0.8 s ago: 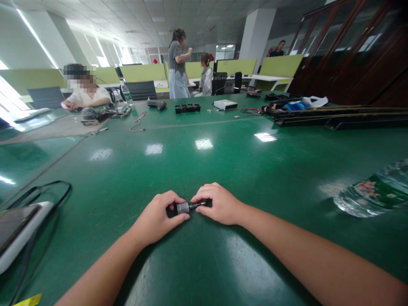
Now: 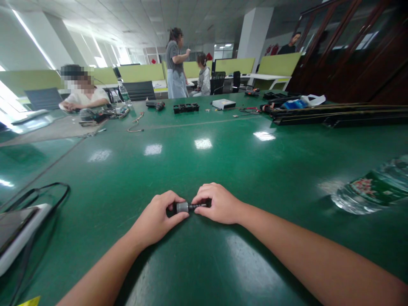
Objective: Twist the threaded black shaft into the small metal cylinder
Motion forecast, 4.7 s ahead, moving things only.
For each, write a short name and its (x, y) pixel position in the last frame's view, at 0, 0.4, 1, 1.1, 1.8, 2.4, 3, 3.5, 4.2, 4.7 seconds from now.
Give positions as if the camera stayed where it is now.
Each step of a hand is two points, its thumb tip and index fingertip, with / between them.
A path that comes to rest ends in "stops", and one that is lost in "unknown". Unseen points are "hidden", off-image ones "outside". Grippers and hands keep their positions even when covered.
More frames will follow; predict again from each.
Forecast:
black spiral-threaded shaft: (200, 205) (204, 202) (209, 197) (209, 198) (195, 203) (196, 204) (200, 205) (200, 206) (204, 204) (211, 197)
right hand: (197, 211)/(192, 208) (202, 206)/(199, 205) (207, 202)/(204, 202) (206, 203)/(203, 202) (201, 209)/(190, 197) (199, 209)/(191, 202) (196, 211)/(191, 208) (198, 213)/(194, 209) (199, 211)/(199, 207) (207, 201)/(208, 199)

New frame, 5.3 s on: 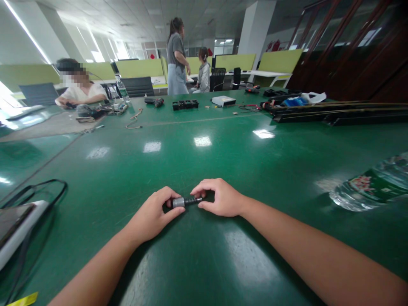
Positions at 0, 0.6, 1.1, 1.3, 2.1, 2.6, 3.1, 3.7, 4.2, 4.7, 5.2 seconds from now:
black spiral-threaded shaft: (193, 200) (194, 200) (199, 201) (199, 201) (200, 202) (211, 191) (207, 195) (194, 199) (194, 200) (198, 201) (199, 200)
right hand: (200, 205)/(192, 198) (200, 208)/(191, 198) (195, 208)/(189, 204) (195, 208)/(191, 205) (197, 208)/(195, 204) (206, 197)/(205, 196) (202, 201)/(201, 199) (201, 204)/(190, 194) (198, 204)/(190, 196) (195, 208)/(189, 202) (195, 207)/(192, 204)

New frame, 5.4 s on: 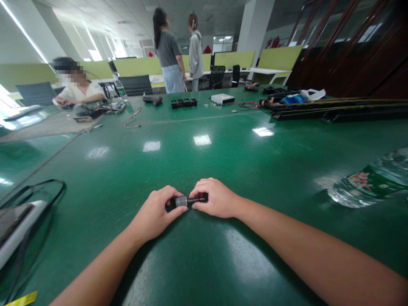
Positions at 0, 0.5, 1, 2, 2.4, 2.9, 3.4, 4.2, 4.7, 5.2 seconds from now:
black spiral-threaded shaft: (198, 199) (199, 199) (201, 198) (195, 195) (193, 197) (194, 199) (197, 201) (198, 201) (199, 200) (206, 191)
left hand: (186, 207)/(183, 203) (185, 208)/(184, 203) (184, 208)/(183, 203) (181, 205)/(179, 202) (182, 207)/(179, 201) (183, 206)/(183, 201) (186, 210)/(185, 203) (185, 208)/(184, 202) (185, 208)/(184, 202) (180, 201)/(180, 197)
right hand: (194, 206)/(191, 202) (195, 206)/(193, 202) (197, 205)/(196, 202) (199, 199)/(193, 192) (199, 201)/(188, 191) (198, 203)/(189, 194) (193, 208)/(189, 202) (194, 208)/(192, 204) (194, 207)/(194, 203) (201, 195)/(200, 194)

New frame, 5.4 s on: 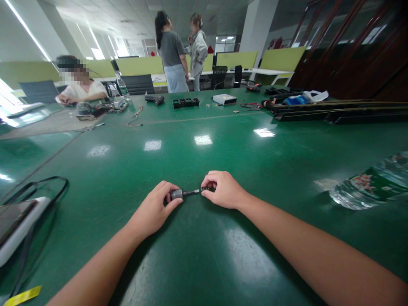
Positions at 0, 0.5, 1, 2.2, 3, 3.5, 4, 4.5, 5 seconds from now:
black spiral-threaded shaft: (208, 189) (204, 193) (194, 194) (199, 199) (200, 197) (203, 195) (208, 191) (195, 196) (197, 196)
left hand: (181, 198)/(181, 194) (182, 200)/(182, 196) (183, 198)/(182, 195) (187, 206)/(186, 200) (186, 205)/(184, 200) stops
right hand: (204, 191)/(203, 190) (199, 197)/(197, 194) (200, 199)/(190, 189) (195, 205)/(192, 201) (195, 204)/(195, 200) (201, 199)/(201, 197) (203, 196)/(202, 194) (199, 200)/(188, 189) (197, 201)/(190, 195)

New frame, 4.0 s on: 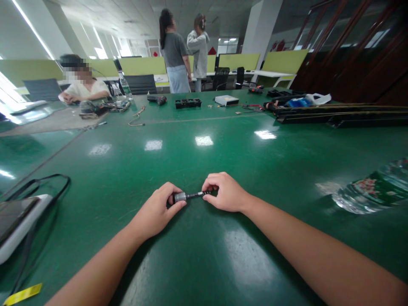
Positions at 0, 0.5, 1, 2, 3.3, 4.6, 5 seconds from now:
black spiral-threaded shaft: (210, 192) (196, 197) (198, 197) (201, 198) (196, 196) (201, 198) (202, 198)
right hand: (205, 197)/(204, 195) (201, 201)/(190, 190) (199, 202)/(192, 195) (199, 204)/(194, 200) (201, 201)/(191, 190) (196, 204)/(191, 201) (198, 204)/(194, 201)

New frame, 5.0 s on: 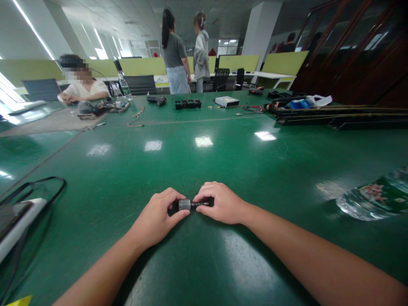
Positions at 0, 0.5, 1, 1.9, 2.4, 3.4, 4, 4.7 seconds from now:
black spiral-threaded shaft: (202, 203) (203, 204) (213, 187) (196, 201) (200, 202) (202, 204) (213, 193) (197, 203)
left hand: (188, 211)/(187, 206) (188, 212)/(187, 205) (182, 204)/(183, 199) (185, 204)/(185, 201) (186, 210)/(189, 203) (187, 211)/(188, 204) (185, 208)/(184, 203) (186, 211)/(185, 204)
right hand: (198, 209)/(194, 206) (200, 211)/(196, 206) (209, 192)/(207, 190) (202, 204)/(191, 194) (199, 208)/(193, 201) (198, 211)/(193, 206) (208, 200)/(208, 199) (202, 206)/(192, 197)

